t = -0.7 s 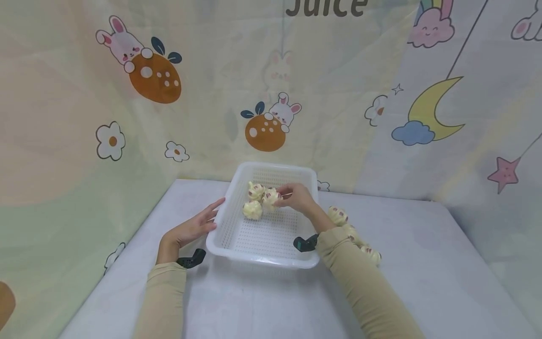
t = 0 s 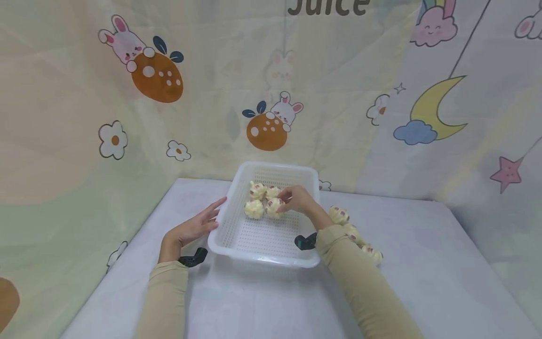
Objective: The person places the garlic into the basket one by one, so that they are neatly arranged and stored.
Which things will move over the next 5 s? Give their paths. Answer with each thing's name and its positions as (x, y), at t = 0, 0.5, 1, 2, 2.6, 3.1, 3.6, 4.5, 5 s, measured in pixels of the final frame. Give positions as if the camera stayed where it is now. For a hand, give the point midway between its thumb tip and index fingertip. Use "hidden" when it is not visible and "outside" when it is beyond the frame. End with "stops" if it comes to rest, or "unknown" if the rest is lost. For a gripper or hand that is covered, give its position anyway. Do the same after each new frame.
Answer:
right hand: (279, 206) (280, 209) (280, 211) (280, 210) (279, 201) (314, 188) (353, 203) (361, 225) (362, 227)

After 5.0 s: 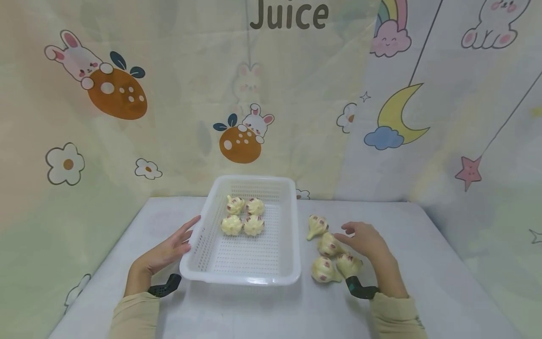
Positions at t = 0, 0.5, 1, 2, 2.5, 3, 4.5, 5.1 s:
garlic bulb with purple spots: (329, 245) (328, 245) (331, 245) (338, 241) (335, 241) (337, 241) (339, 225) (327, 221)
right hand: (341, 235) (334, 238) (334, 241) (345, 241) (338, 239) (342, 240) (346, 225) (334, 222)

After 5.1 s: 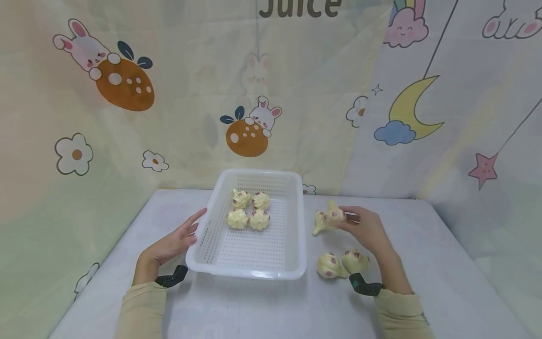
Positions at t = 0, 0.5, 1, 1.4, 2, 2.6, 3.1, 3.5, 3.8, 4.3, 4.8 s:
garlic bulb with purple spots: (335, 217) (322, 216) (314, 218) (310, 218) (294, 221) (267, 215) (255, 211) (244, 202) (245, 189) (239, 205) (237, 217)
right hand: (341, 218) (328, 218) (320, 219) (317, 219) (301, 223) (273, 218) (260, 214) (248, 205) (250, 194) (243, 207) (241, 217)

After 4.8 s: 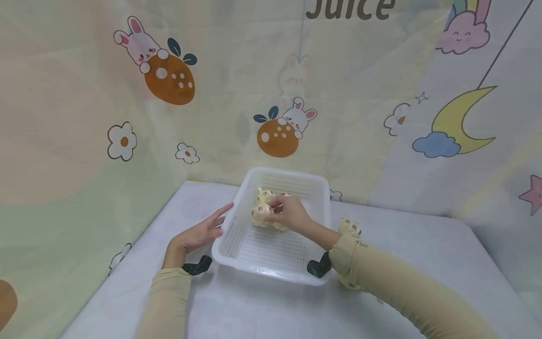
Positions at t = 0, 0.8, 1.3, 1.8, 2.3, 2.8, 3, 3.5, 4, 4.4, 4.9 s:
garlic bulb with purple spots: (263, 216) (251, 229) stops
right hand: (266, 216) (256, 231) (257, 231) (255, 231) (255, 232) (255, 232) (256, 232) (256, 233) (255, 232) (256, 228) (275, 214)

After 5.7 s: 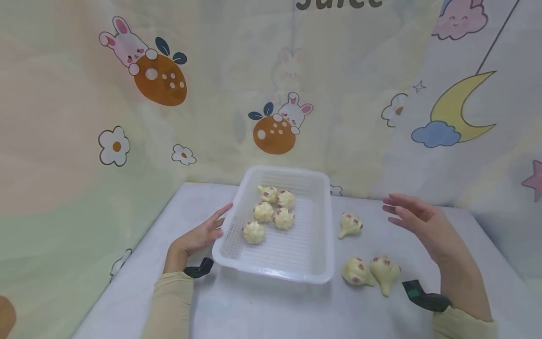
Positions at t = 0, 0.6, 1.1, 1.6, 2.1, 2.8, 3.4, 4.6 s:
garlic bulb with purple spots: (384, 271) (384, 271) (384, 271) (383, 270) (385, 266) (388, 255) stops
right hand: (393, 205) (396, 224) (386, 251) (380, 258) (383, 255) (391, 248) (391, 259) (395, 259)

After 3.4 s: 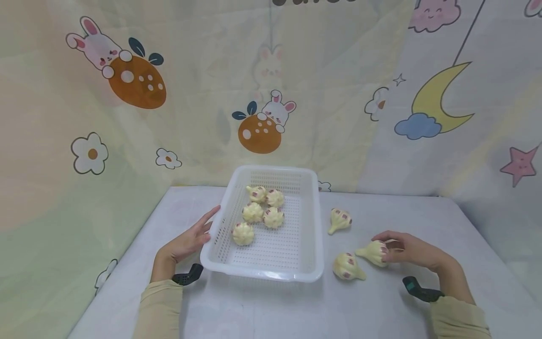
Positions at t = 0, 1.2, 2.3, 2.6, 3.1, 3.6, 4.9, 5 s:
garlic bulb with purple spots: (376, 252) (379, 252) (376, 245) (375, 241) (374, 234) (368, 226) (321, 221) (313, 222)
right hand: (381, 251) (384, 251) (383, 247) (382, 242) (380, 234) (374, 228) (327, 224) (321, 226)

